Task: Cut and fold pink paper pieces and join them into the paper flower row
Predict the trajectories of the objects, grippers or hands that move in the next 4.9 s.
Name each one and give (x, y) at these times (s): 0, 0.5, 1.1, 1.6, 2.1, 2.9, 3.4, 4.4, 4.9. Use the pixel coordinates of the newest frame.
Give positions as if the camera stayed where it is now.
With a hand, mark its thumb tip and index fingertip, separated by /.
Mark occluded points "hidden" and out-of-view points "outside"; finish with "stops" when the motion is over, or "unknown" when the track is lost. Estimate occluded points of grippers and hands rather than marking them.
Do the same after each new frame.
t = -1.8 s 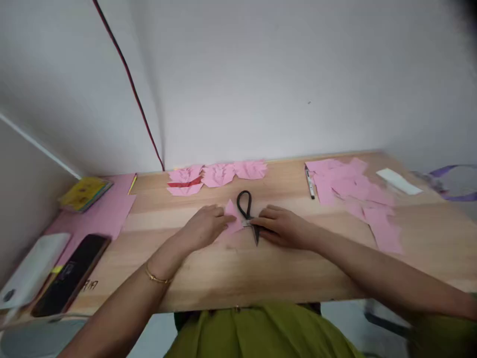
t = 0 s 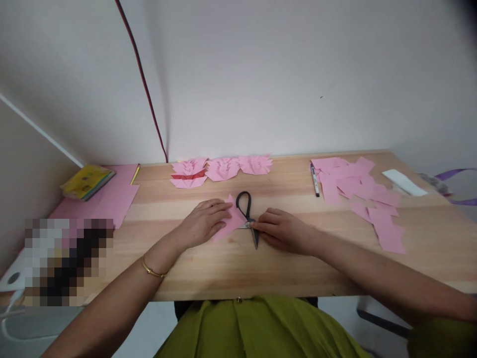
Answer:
black scissors: (250, 219) (246, 222) (240, 224) (239, 225) (237, 227) (232, 231) (231, 233) (277, 228) (277, 228)
pink paper offcut: hidden hidden hidden hidden hidden hidden hidden (237, 214) (279, 195)
left hand: (225, 223)/(231, 218) (225, 223)/(232, 218) (224, 224)/(231, 217) (224, 225)/(230, 218) (223, 226)/(227, 220) (222, 226)/(223, 221) (223, 226)/(221, 221) (223, 227)/(229, 208) (224, 230)/(229, 210)
right hand: (262, 235)/(249, 227) (257, 238)/(250, 234) (252, 240)/(245, 236) (253, 241)/(244, 237) (250, 242)/(242, 239) (244, 246)/(237, 243) (242, 249)/(237, 246) (251, 228)/(244, 212) (294, 189)/(290, 183)

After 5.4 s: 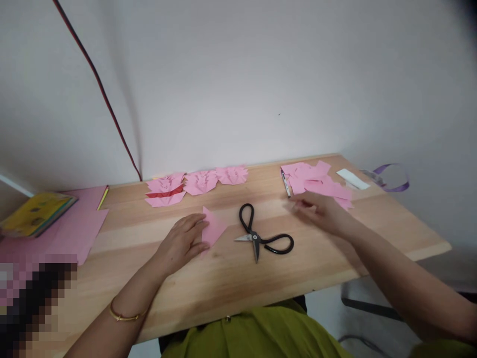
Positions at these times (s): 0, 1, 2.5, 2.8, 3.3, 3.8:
black scissors: (259, 237) (309, 187) stops
folded pink paper triangle: (213, 227) (212, 230) (214, 211) (227, 199) (227, 208) (227, 209)
left hand: (207, 245)/(210, 224) (211, 261)/(212, 228) (211, 213)/(211, 216) (227, 204)/(226, 208) (216, 202)/(214, 208) (207, 196)/(209, 206)
right hand: (296, 208)/(290, 202) (310, 191)/(309, 193) (233, 202)/(224, 213) (233, 197)/(232, 201) (232, 200)/(234, 206) (231, 201)/(235, 208)

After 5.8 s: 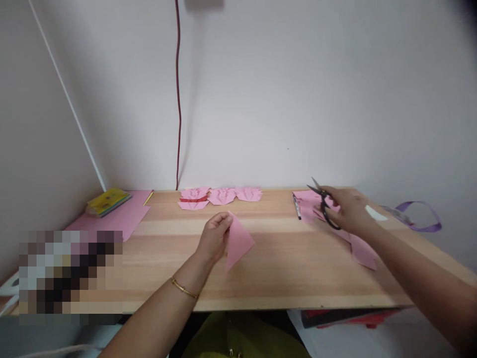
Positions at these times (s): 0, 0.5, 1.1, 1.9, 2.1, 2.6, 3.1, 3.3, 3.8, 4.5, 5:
black scissors: (326, 204) (259, 234) (258, 238) (258, 238) (257, 238) (275, 212) (317, 203) (331, 211) stops
folded pink paper triangle: (238, 241) (237, 246) (241, 251) (241, 252) (241, 252) (244, 245) (243, 230) (243, 220) (242, 214) (235, 225) (232, 225)
left hand: (235, 218)/(232, 219) (234, 219)/(232, 220) (241, 224)/(240, 224) (243, 225)/(241, 225) (243, 225)/(240, 226) (237, 221)/(236, 223) (230, 215)/(225, 220) (227, 214)/(222, 218) (229, 217)/(225, 217) (234, 222)/(234, 219) (230, 217)/(229, 222)
right hand: (318, 207)/(316, 192) (251, 240)/(245, 224) (254, 244)/(253, 239) (253, 244)/(250, 235) (251, 244)/(250, 235) (271, 216)/(268, 203) (304, 204)/(304, 205) (262, 209)/(262, 209) (249, 211)/(252, 217) (247, 225)/(246, 223) (249, 222)/(247, 221)

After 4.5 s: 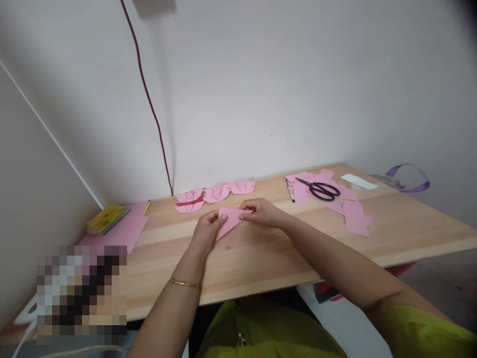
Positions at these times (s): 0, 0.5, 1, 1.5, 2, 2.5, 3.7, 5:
folded pink paper triangle: (230, 220) (227, 220) (231, 221) (235, 218) (236, 218) (233, 221) (232, 222) (221, 225)
left hand: (228, 216)/(228, 214) (223, 213)/(224, 218) (224, 215)/(225, 220) (233, 227)/(240, 225) (235, 230)/(246, 229) (223, 233)/(229, 234) (216, 236)/(219, 237) (214, 241)/(217, 239)
right hand: (241, 217)/(241, 216) (241, 214)/(241, 213) (245, 219)/(243, 216) (248, 224)/(244, 224) (246, 225)/(245, 225) (249, 226)/(246, 226) (253, 226)/(249, 228) (237, 229)/(229, 231)

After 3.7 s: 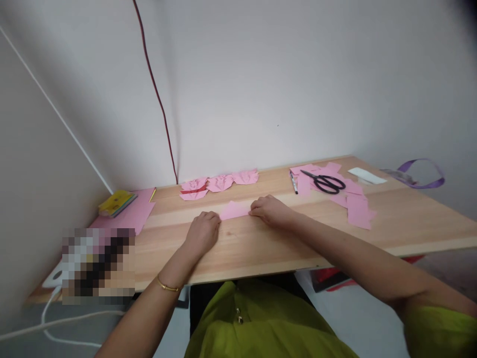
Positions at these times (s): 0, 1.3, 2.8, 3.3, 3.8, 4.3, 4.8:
folded pink paper triangle: (234, 210) (223, 213) (235, 209) (226, 211) (233, 210) (231, 201) (235, 202)
left hand: (218, 222)/(220, 223) (216, 227)/(218, 225) (223, 226)/(222, 223) (219, 228)/(220, 225) (219, 229)/(219, 226) (227, 212)/(220, 213) (225, 211)/(225, 204)
right hand: (254, 214)/(250, 216) (238, 217)/(231, 218) (259, 217)/(252, 216) (240, 218)/(233, 217) (255, 218)/(250, 218) (262, 212)/(256, 214) (248, 204)/(244, 194)

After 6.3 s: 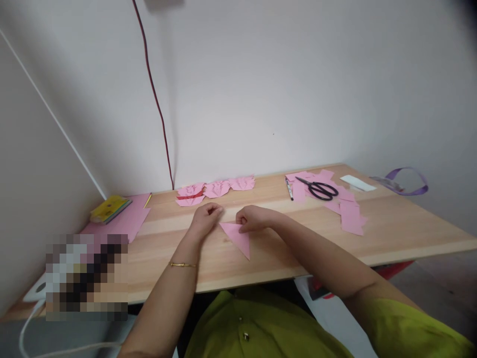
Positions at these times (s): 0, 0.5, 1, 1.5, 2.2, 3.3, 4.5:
folded pink paper triangle: (238, 237) (227, 215) (227, 208) (225, 214) (227, 215) (229, 204) (230, 206)
right hand: (243, 231)/(242, 229) (232, 213)/(234, 209) (232, 207)/(232, 204) (235, 207)/(230, 210) (235, 211)/(233, 215) (234, 202)/(232, 205) (234, 203)/(235, 206)

